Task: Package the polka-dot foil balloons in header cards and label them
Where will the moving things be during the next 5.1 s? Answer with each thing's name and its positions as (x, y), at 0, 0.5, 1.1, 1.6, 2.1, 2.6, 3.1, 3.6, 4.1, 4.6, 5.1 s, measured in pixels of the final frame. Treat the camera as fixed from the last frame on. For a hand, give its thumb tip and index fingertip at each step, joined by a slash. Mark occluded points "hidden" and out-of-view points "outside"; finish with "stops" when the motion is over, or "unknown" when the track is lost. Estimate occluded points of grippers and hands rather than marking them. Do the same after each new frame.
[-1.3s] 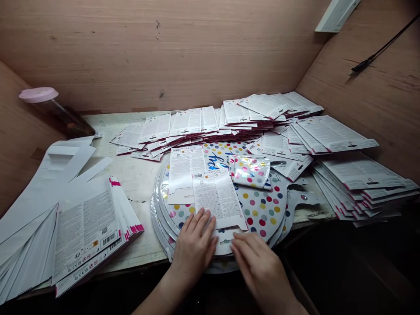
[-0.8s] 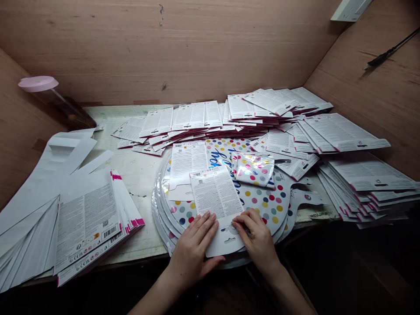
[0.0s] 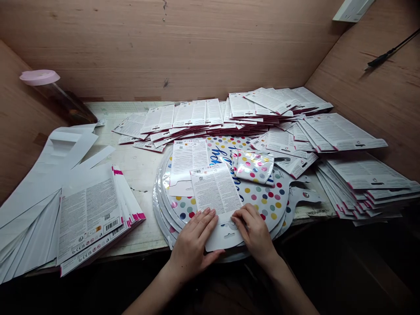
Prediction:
white printed header card sleeve: (217, 201) (217, 201) (218, 201) (216, 202) (214, 201) (215, 200) (219, 199) (217, 195) (210, 190) (209, 202) (189, 191)
left hand: (222, 248)/(219, 216) (222, 248)/(220, 217) (223, 248)/(219, 216) (216, 249)/(216, 249) (215, 248)/(218, 249) (217, 248)/(216, 250) (214, 242)/(216, 241) (215, 229)/(220, 227) (212, 218)/(213, 206) (204, 252)/(219, 243) (159, 199)/(158, 177)
right hand: (237, 215)/(234, 220) (239, 216)/(234, 218) (236, 238)/(236, 244) (232, 221)/(235, 212) (231, 223)/(229, 210) (240, 228)/(230, 224) (239, 240)/(233, 223) (243, 226)/(237, 224) (231, 217)/(229, 207) (227, 240)/(218, 224) (211, 211)/(197, 203)

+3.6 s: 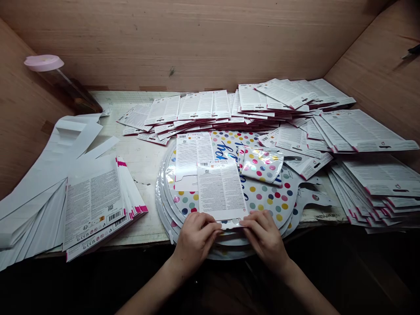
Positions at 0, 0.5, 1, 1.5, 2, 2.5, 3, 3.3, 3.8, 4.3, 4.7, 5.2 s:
white printed header card sleeve: (220, 192) (213, 187) (212, 198) (192, 186) (221, 69) (218, 99) stops
white printed header card sleeve: (193, 154) (193, 154) (193, 154) (193, 154) (194, 162) (172, 170) (166, 224) (143, 216) (156, 203) (166, 195) (174, 195) (202, 204)
folded polka-dot foil balloon: (262, 164) (262, 164) (262, 164) (262, 164) (262, 164) (262, 164) (262, 164) (262, 164) (262, 161) (227, 217) (215, 226) hidden
left hand: (217, 227)/(222, 226) (214, 215)/(216, 204) (205, 250)/(221, 242) (160, 194)/(160, 172) (192, 171)/(174, 163) (191, 202)/(179, 191) unknown
right hand: (246, 225)/(240, 224) (234, 216)/(232, 206) (229, 239)/(220, 223) (214, 210)/(200, 200) (239, 81)/(231, 81) (220, 199)/(212, 192) (223, 224)/(201, 214) (228, 241)/(206, 241) (257, 175)/(246, 156) (231, 230)/(210, 202) (214, 240)/(200, 217) unknown

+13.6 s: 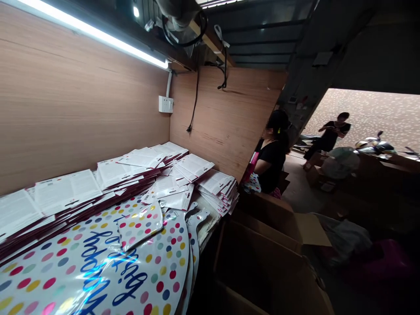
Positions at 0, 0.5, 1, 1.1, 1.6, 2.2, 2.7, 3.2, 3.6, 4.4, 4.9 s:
white printed header card sleeve: hidden hidden hidden hidden outside outside outside outside (101, 290) outside outside
folded polka-dot foil balloon: (141, 223) (141, 223) (141, 223) (143, 225) (137, 286) outside outside hidden hidden hidden hidden

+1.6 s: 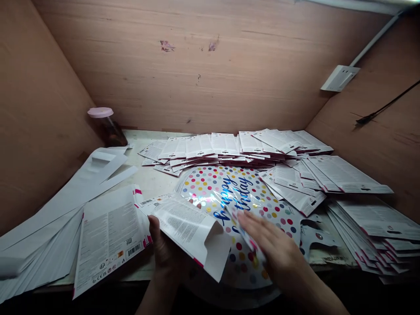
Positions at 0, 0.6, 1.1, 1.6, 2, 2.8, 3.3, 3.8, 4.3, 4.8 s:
white printed header card sleeve: (188, 232) (187, 229) (189, 231) (211, 240) (234, 214) (225, 232) (224, 231) (226, 234) (223, 235) (221, 232)
folded polka-dot foil balloon: (247, 232) (232, 260) (223, 266) hidden hidden hidden hidden hidden hidden hidden
left hand: (152, 215)/(182, 199) (159, 221)/(186, 198) (160, 219)/(188, 199) (193, 223)/(217, 213) (213, 235)/(203, 208) (248, 311)/(241, 239) (248, 313)/(238, 237) (241, 307)/(238, 239) (220, 282)/(225, 273) (211, 259)/(198, 258)
right hand: (258, 238)/(238, 217) (247, 266)/(230, 239) (236, 288)/(219, 260) unknown

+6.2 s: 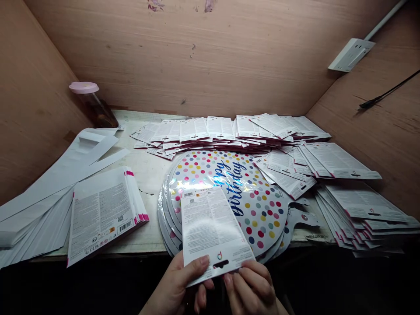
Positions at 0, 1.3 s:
white printed header card sleeve: (213, 232) (226, 126)
left hand: (211, 254)/(212, 265) (210, 217)/(214, 191)
right hand: (233, 272)/(225, 285) (245, 283)/(243, 291)

